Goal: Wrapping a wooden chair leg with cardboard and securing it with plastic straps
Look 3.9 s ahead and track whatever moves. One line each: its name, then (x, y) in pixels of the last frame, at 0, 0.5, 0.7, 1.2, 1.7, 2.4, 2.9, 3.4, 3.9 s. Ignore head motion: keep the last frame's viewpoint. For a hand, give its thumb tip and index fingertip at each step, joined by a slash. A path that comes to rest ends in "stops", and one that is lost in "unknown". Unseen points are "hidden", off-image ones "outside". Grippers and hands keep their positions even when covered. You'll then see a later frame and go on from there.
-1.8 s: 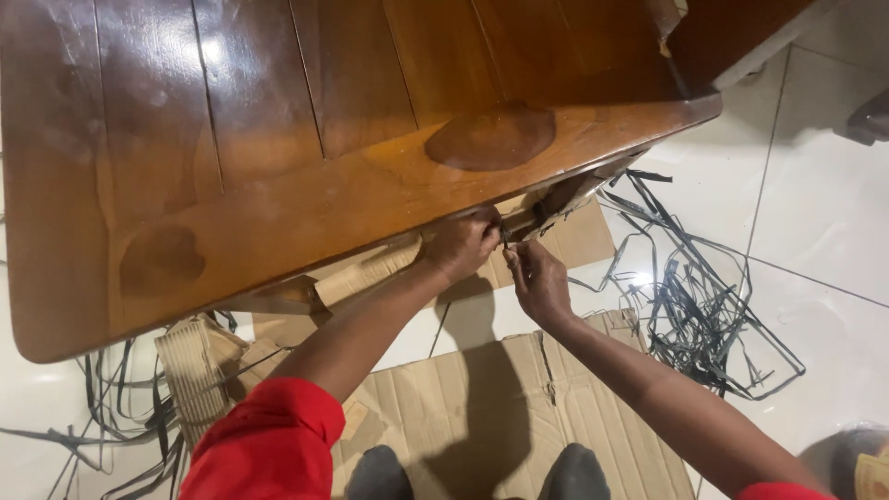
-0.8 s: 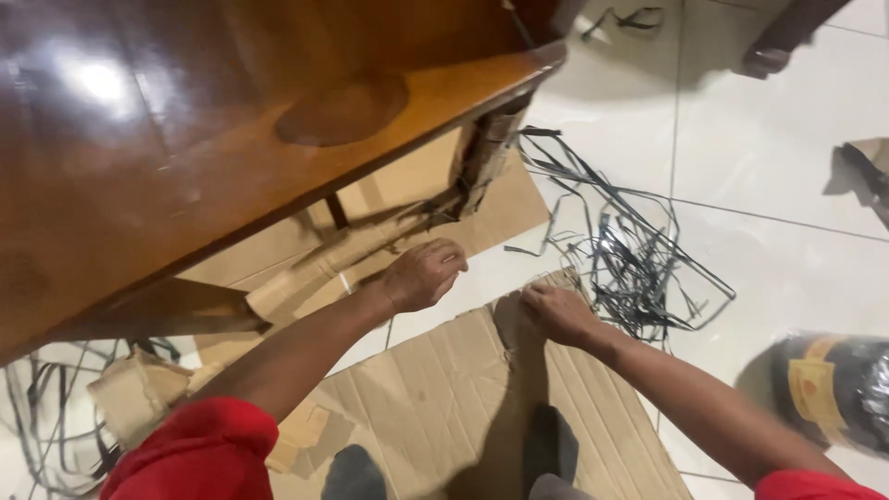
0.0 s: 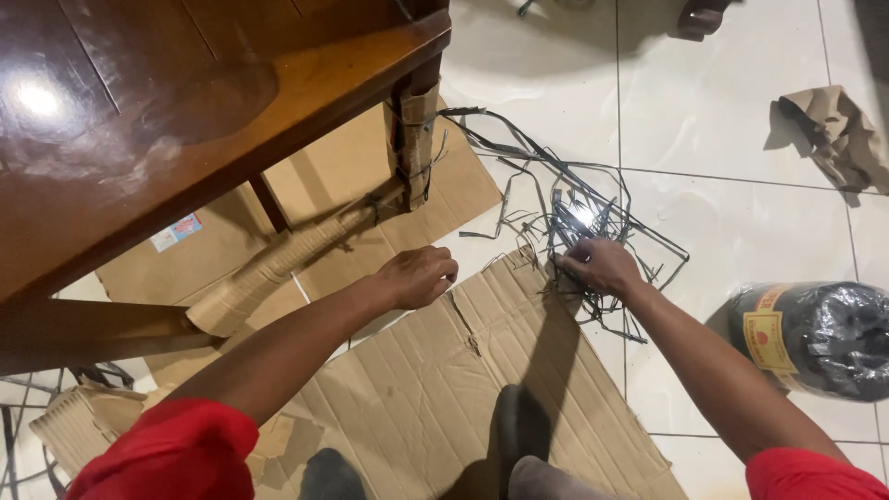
black plastic strap: hidden hidden (563, 271) (498, 250) (491, 238) (430, 273) (446, 284) (418, 300) (377, 291)
left hand: (444, 281)/(445, 282) (443, 279)/(445, 279) (443, 278)/(445, 278) (485, 261)/(493, 224) (465, 257)/(466, 260) (418, 276)/(418, 286) (324, 258)/(319, 231) (302, 248)/(312, 239) (333, 267)/(312, 241)
right hand: (562, 262)/(570, 261) (560, 247)/(565, 244) (566, 274)/(572, 271) (512, 249)/(519, 252) (515, 229)/(517, 235) (437, 271)/(440, 276) (437, 279)/(444, 281) (419, 297)/(416, 294) (358, 279)/(360, 286)

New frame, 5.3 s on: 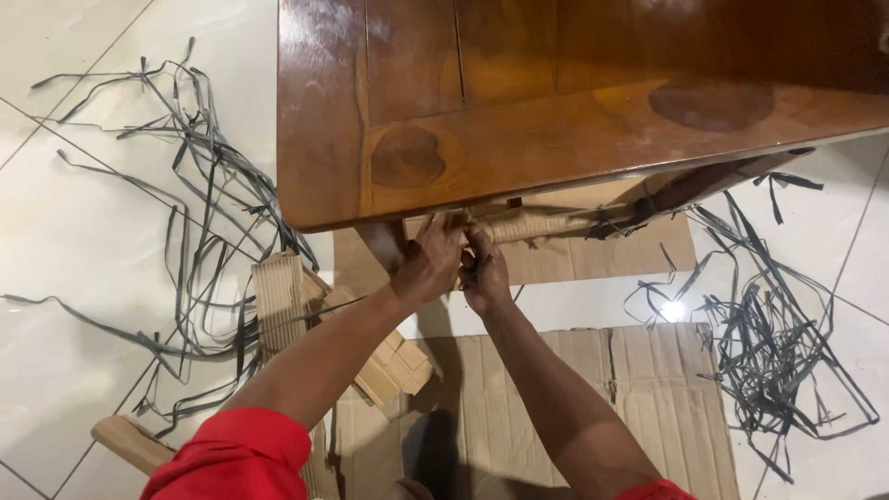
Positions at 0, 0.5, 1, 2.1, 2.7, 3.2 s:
black plastic strap: (468, 257) (474, 257) (474, 262) (487, 258) (492, 238) (498, 234)
left hand: (466, 235)/(471, 221) (465, 242)/(465, 221) (479, 216)/(465, 220) (485, 237)/(491, 231) stops
right hand: (474, 227)/(466, 231) (473, 228)/(467, 230) (472, 230)/(471, 240) (485, 264)/(479, 263) (496, 254)/(495, 252) (501, 244)/(509, 241)

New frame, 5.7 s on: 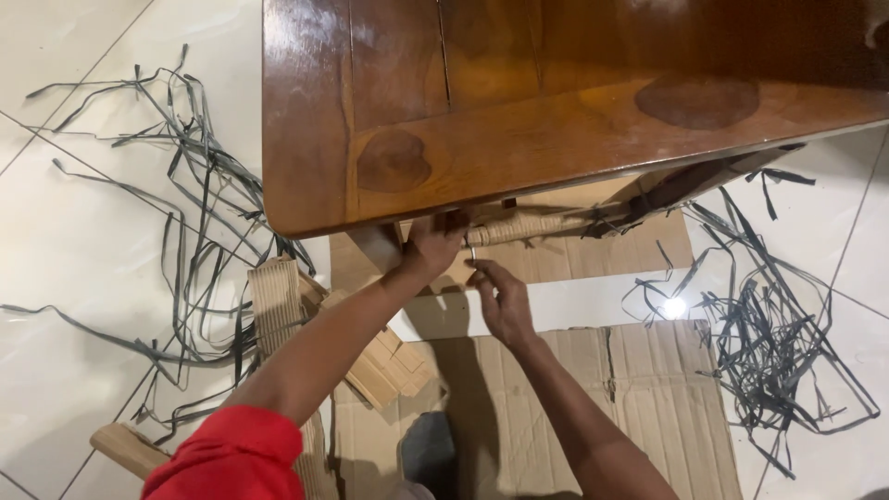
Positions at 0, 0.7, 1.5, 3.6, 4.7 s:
black plastic strap: (472, 253) (458, 257) (474, 231) (474, 249) (498, 273)
left hand: (468, 219)/(462, 215) (466, 228)/(457, 233) (467, 239)/(464, 239) (452, 229)/(452, 231) (701, 420)/(707, 421)
right hand: (485, 277)/(467, 266) (474, 259)/(464, 252) (482, 240)/(487, 232) (477, 272)/(476, 275) (577, 397)/(580, 401)

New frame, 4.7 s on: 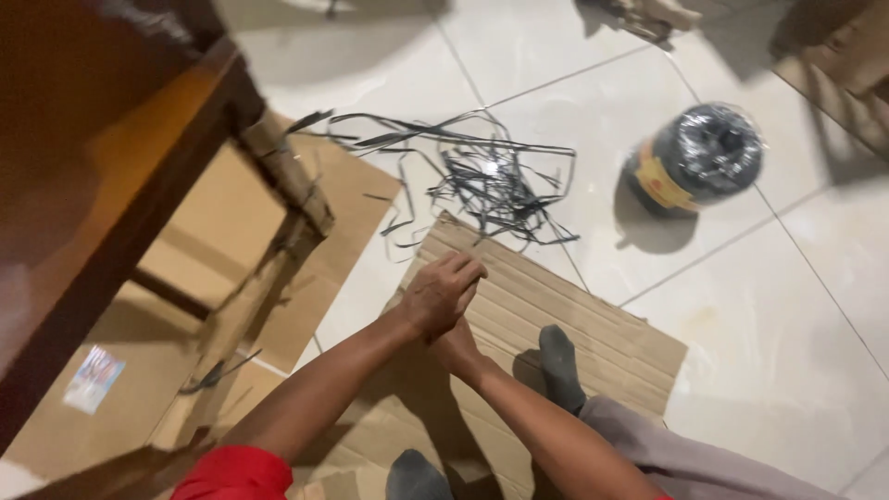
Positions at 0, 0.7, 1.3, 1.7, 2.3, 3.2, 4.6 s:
black plastic strap: (399, 246) (399, 246) (399, 246) (399, 246) (386, 261) (332, 302) (353, 290)
left hand: (476, 280)/(479, 276) (431, 276)/(435, 270) (397, 283)/(403, 273) (394, 283)/(400, 268) (381, 290)/(382, 291) (348, 312)/(343, 314) (275, 282)/(251, 261)
right hand: (429, 336)/(434, 336) (455, 300)/(453, 296) (521, 197)/(517, 192) (432, 257)/(426, 254) (419, 273)/(409, 265) (366, 296)/(359, 289) (373, 281)/(379, 285)

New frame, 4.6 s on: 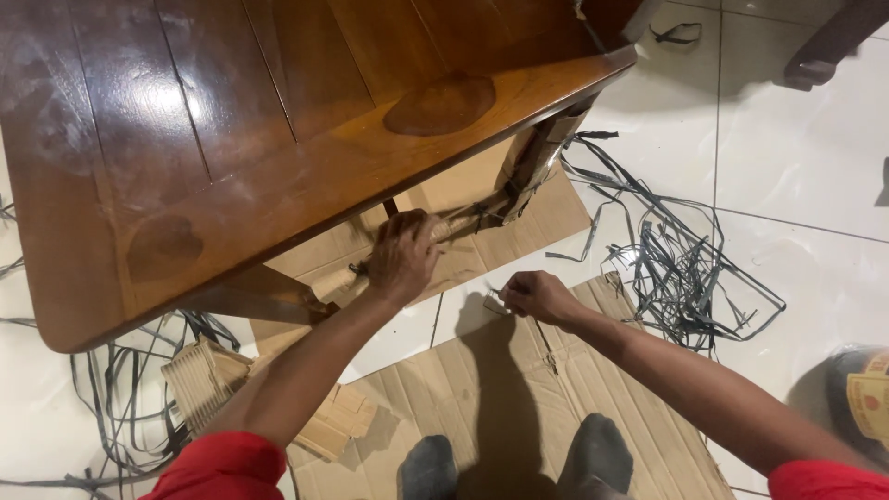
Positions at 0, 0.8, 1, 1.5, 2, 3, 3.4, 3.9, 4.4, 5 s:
black plastic strap: (497, 294) (445, 250) (439, 246) (433, 256) (433, 259) (420, 268) (421, 282) (414, 284) (418, 267) (415, 262)
left hand: (435, 246)/(430, 219) (432, 245)/(425, 229) (427, 241)/(417, 240) (415, 232)/(410, 251) (413, 234)/(403, 222) (416, 242)/(424, 236) (417, 268)/(421, 281) (424, 291)/(430, 284) (430, 297)/(437, 297) (423, 278)/(424, 268)
right hand: (507, 295)/(507, 301) (441, 246)/(445, 257) (439, 249)/(442, 254) (438, 249)/(431, 255) (436, 250)/(423, 250) (436, 294)/(431, 293) (447, 323)/(452, 330) (427, 336)/(432, 342) (417, 262)/(421, 265) (429, 272)/(423, 267)

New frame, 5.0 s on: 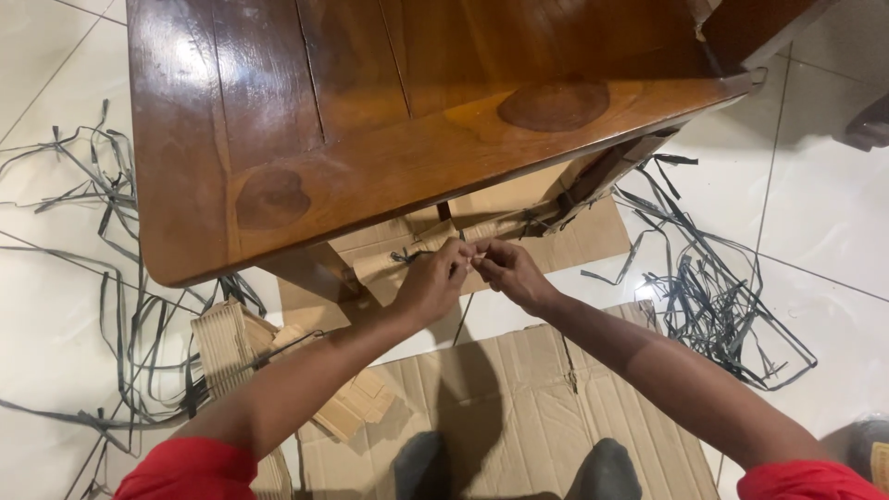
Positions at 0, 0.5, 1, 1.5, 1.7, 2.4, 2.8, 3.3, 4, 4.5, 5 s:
left hand: (466, 267)/(468, 258) (470, 226)/(470, 228) (463, 248)/(471, 236) (464, 249)/(467, 245) (465, 247)/(467, 244) (466, 239)/(468, 238) (466, 255)/(474, 241) (470, 251)/(469, 251) (469, 258)/(466, 254) (462, 227)/(458, 236) (450, 205)/(463, 226)

